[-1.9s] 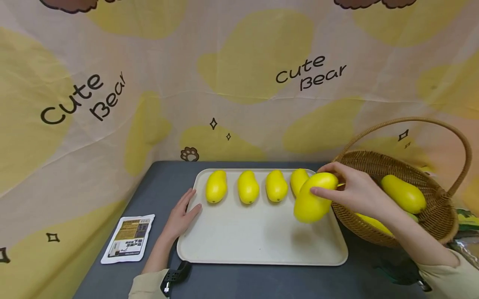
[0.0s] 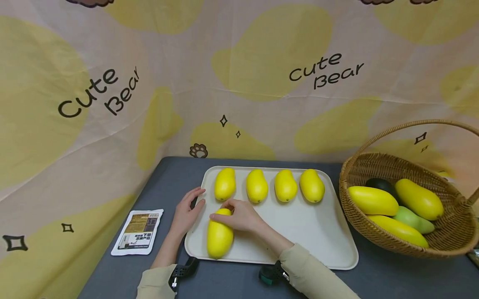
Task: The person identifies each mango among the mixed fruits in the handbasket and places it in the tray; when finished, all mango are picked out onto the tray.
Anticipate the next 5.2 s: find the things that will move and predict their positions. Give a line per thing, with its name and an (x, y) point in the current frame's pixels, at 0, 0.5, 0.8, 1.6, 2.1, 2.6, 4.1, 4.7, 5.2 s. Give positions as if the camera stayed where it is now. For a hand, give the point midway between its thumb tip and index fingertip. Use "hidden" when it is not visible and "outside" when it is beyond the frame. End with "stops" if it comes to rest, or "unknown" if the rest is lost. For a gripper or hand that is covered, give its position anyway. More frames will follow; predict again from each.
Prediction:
large yellow mango: (373, 201) (373, 201) (373, 201) (373, 201) (373, 201) (373, 201) (381, 186) (338, 185) (288, 207)
right hand: (214, 215) (212, 215) (212, 215) (217, 211) (259, 210) (344, 196) (384, 184) (342, 177) (291, 194)

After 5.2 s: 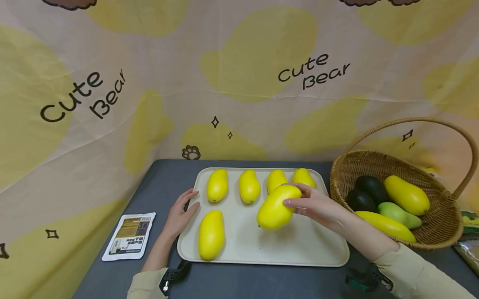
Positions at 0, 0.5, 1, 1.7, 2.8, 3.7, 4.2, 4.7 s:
large yellow mango: (278, 207) (259, 227) (254, 234) stops
right hand: (282, 194) (259, 213) (251, 218) (251, 219) (266, 211) (357, 201) (374, 221) (372, 221)

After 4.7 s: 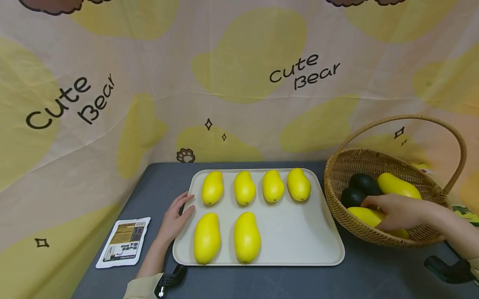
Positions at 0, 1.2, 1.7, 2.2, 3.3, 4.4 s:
large yellow mango: (378, 222) (304, 206) (287, 226) (282, 231) (281, 237) (280, 237)
right hand: (365, 219) (303, 199) (286, 214) (279, 214) (273, 218) (273, 217)

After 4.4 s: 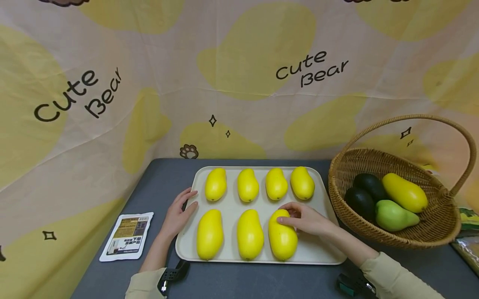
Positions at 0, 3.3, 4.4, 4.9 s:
large yellow mango: (405, 192) hidden (332, 195) (317, 227)

